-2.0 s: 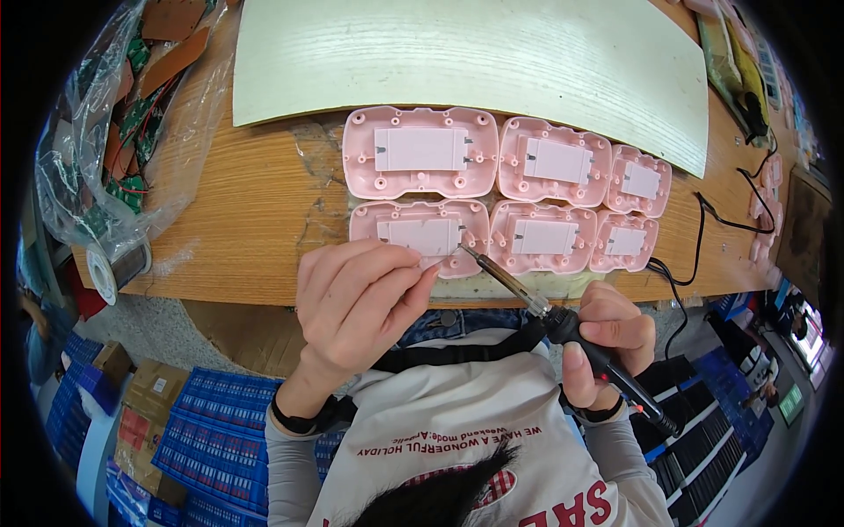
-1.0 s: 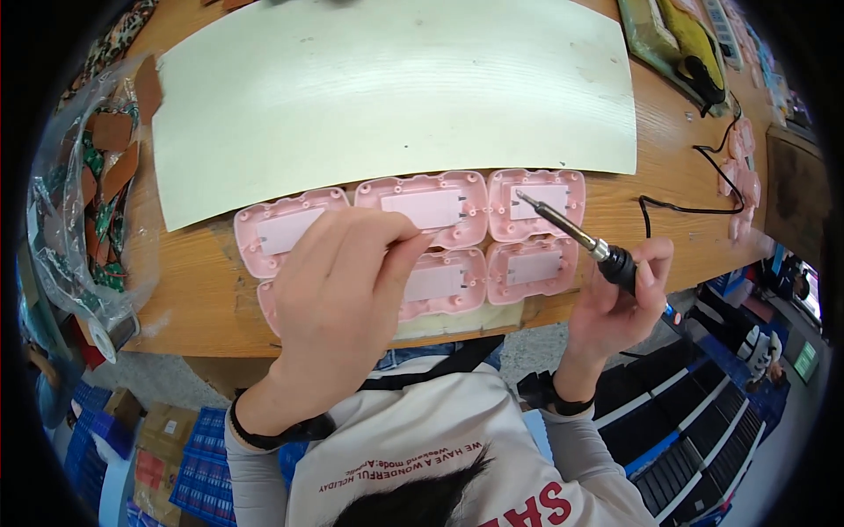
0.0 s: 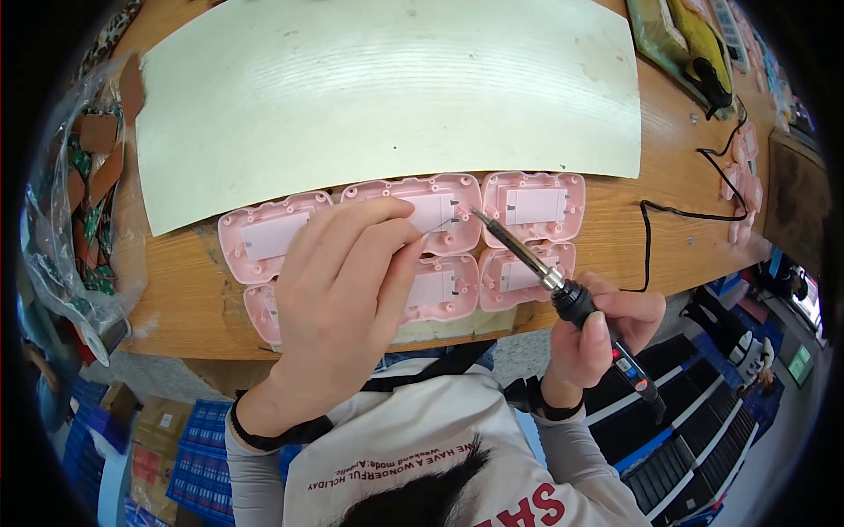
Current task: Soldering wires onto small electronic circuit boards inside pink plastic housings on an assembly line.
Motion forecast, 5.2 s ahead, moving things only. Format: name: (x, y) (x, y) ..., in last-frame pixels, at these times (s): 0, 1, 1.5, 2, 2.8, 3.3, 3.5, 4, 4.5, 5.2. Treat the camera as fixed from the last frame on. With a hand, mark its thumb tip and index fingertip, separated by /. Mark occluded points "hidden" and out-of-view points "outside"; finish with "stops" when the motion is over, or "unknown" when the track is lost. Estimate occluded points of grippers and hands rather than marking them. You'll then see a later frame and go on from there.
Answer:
black soldering iron: (571, 302) (555, 287) (555, 289) (573, 300) (551, 308) (549, 307) (559, 315) (551, 351) (541, 349) (543, 351)
piece of solder wire: (433, 231) (430, 223) (432, 223) (431, 233) (439, 237) (438, 234) (437, 233) (437, 292) stops
left hand: (406, 253)/(404, 234) (408, 246)/(409, 228) (410, 245)/(410, 228) (405, 255)/(404, 241) (409, 261)/(409, 242) (410, 260)/(410, 241) (407, 258)/(405, 239) (406, 310)/(410, 298) (415, 308)/(419, 294) (417, 307)/(422, 293)
right hand: (599, 318)/(613, 300) (569, 305)/(593, 286) (564, 306)/(593, 288) (574, 321)/(604, 302) (556, 328)/(585, 307) (556, 327)/(586, 307) (564, 334)/(594, 314) (557, 368)/(586, 351) (544, 364)/(573, 349) (548, 367)/(576, 350)

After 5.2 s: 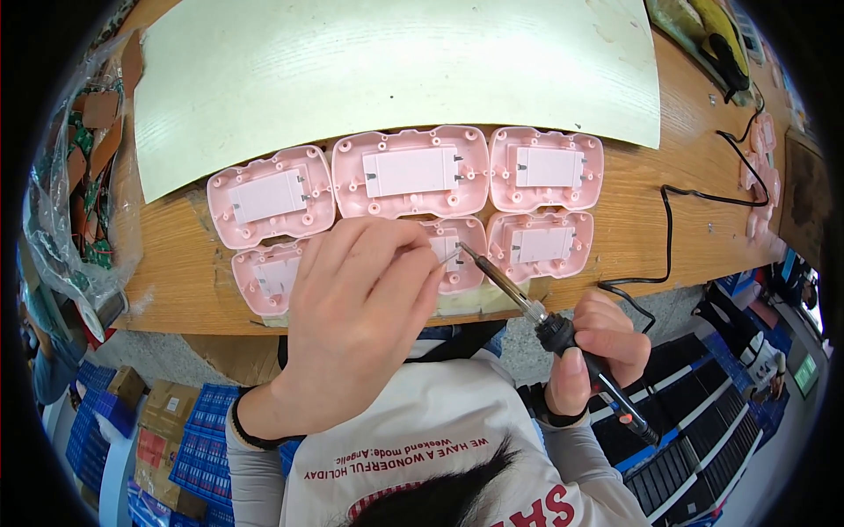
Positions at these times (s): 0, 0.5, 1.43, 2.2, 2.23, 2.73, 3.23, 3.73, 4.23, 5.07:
black soldering iron: (555, 332) (562, 344) (550, 344) (608, 343) (609, 343) (547, 352) (544, 347) (625, 349) (630, 330) (622, 324)
piece of solder wire: (446, 260) (426, 287) (440, 272) (412, 270) (417, 272) (414, 267) (407, 265) hidden hidden (559, 255)
left hand: (418, 277)/(422, 261) (396, 301)/(398, 284) (412, 288)/(413, 275) (378, 289)/(375, 274) (384, 290)/(383, 277) (384, 283)/(384, 270) (376, 283)/(373, 273) (427, 297)/(423, 285) (532, 271)/(544, 265) (525, 276)/(540, 257)
right hand: (561, 349)/(592, 331) (568, 362)/(598, 344) (554, 359)/(584, 343) (614, 367)/(635, 345) (615, 368)/(636, 345) (546, 368)/(581, 356) (543, 363)/(577, 351) (641, 367)/(654, 351) (644, 344)/(655, 335) (633, 340)/(646, 326)

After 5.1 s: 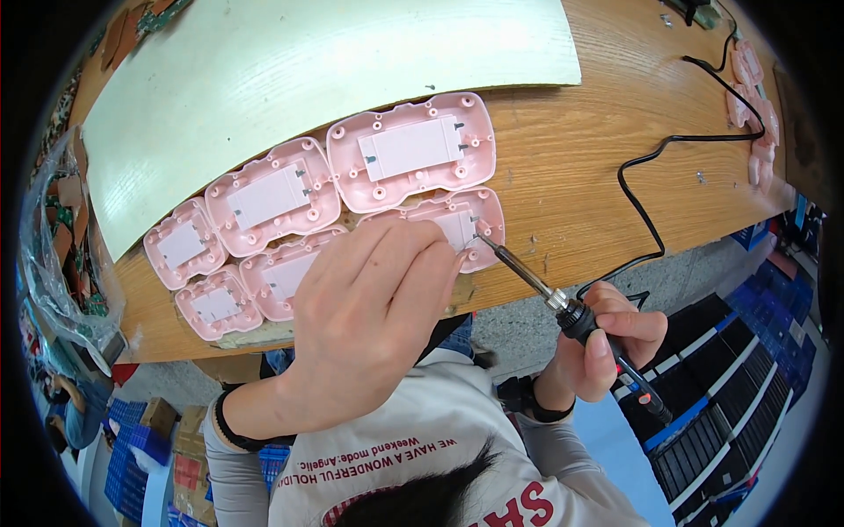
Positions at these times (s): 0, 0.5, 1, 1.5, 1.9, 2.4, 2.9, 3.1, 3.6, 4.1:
black soldering iron: (576, 319) (579, 325) (582, 309) (582, 306) (581, 304) (603, 290) (590, 255) (587, 252) (581, 250) (601, 250)
piece of solder wire: (466, 246) (464, 253) (464, 228) (469, 227) (469, 226) (428, 184) (456, 160) (455, 159) (448, 160) (445, 153)
left hand: (429, 277)/(432, 255) (431, 274)/(430, 254) (435, 255)/(436, 233) (436, 260)/(438, 231) (432, 258)/(441, 232) (394, 207)/(393, 192) (412, 184)/(416, 168) (411, 181)/(414, 164) (409, 179)/(412, 163) (405, 175)/(409, 158)

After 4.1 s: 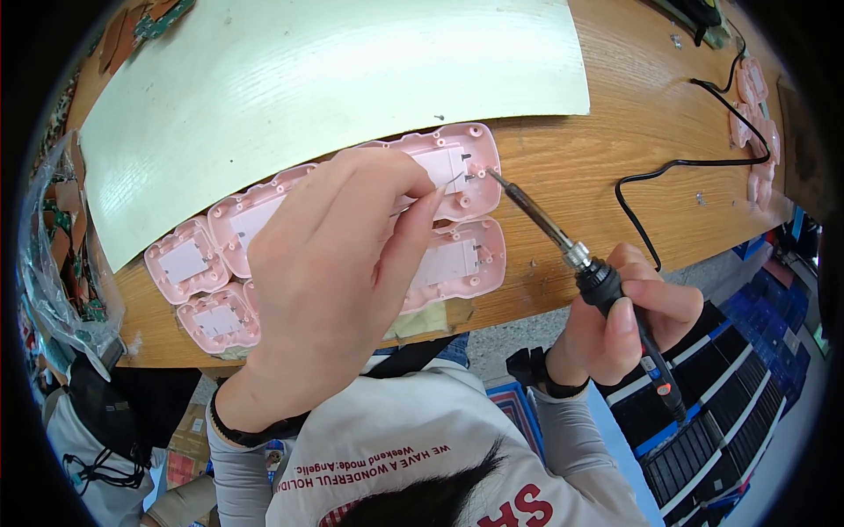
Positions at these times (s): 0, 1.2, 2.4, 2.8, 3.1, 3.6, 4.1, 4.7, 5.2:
black soldering iron: (599, 283) outside hidden hidden hidden hidden hidden hidden hidden
piece of solder wire: (448, 183) hidden hidden hidden hidden hidden (189, 381) (137, 384) (151, 376)
left hand: (407, 204)/(411, 189) (195, 462)/(130, 443) (104, 417)/(97, 407) (146, 448)/(122, 418) (145, 443)/(118, 413) (158, 451)/(125, 423) (151, 452)/(123, 442) (161, 464)/(129, 458) (182, 465)/(151, 455)
right hand: (609, 309)/(636, 287) outside (604, 366)/(617, 325) (578, 356)/(581, 324) (539, 386)/(545, 356) (404, 423)/(418, 402) (251, 438)/(272, 430) (156, 427)/(177, 429) (175, 436)/(196, 435)

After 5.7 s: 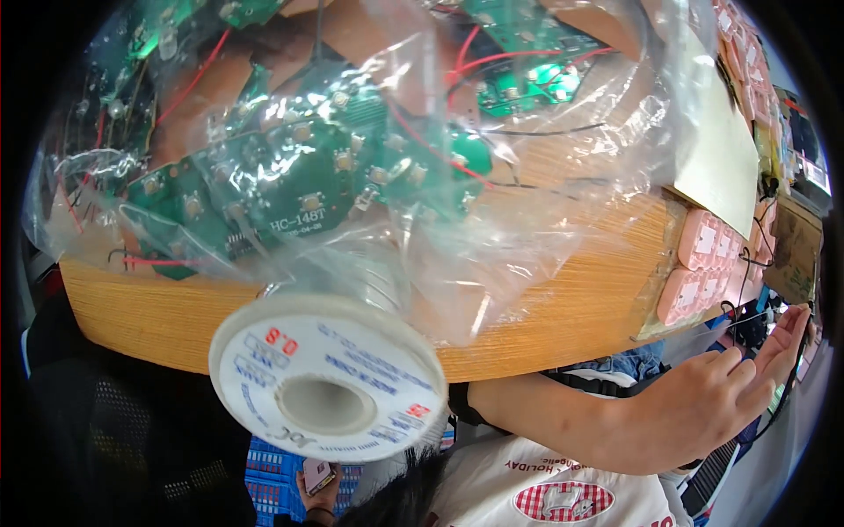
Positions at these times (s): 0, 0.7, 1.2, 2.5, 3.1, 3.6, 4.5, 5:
black soldering iron: hidden (782, 282) (780, 279) (820, 302) (822, 306) hidden hidden hidden
piece of solder wire: (752, 318) hidden hidden (799, 282) (799, 280) (796, 286) stops
left hand: (721, 420)/(749, 382) (761, 356)/(768, 328) (766, 339)/(763, 332) (209, 517)/(205, 495) (189, 509)/(211, 483) (202, 508)/(223, 473) (213, 502)/(225, 461) (211, 498)/(223, 458)
right hand: (794, 402)/(795, 405) (761, 305)/(759, 287) (766, 302)/(762, 282) (819, 306)/(819, 305) (821, 307)/(821, 305) unknown

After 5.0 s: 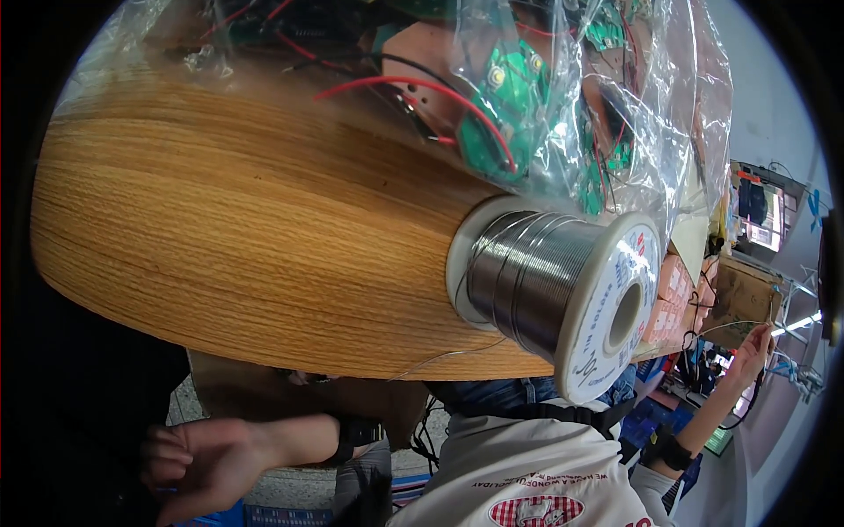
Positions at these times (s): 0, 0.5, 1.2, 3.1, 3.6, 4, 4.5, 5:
right hand: (769, 335)/(768, 336) (767, 331)/(766, 335) (768, 328)/(767, 329) (772, 321)/(772, 321) stops

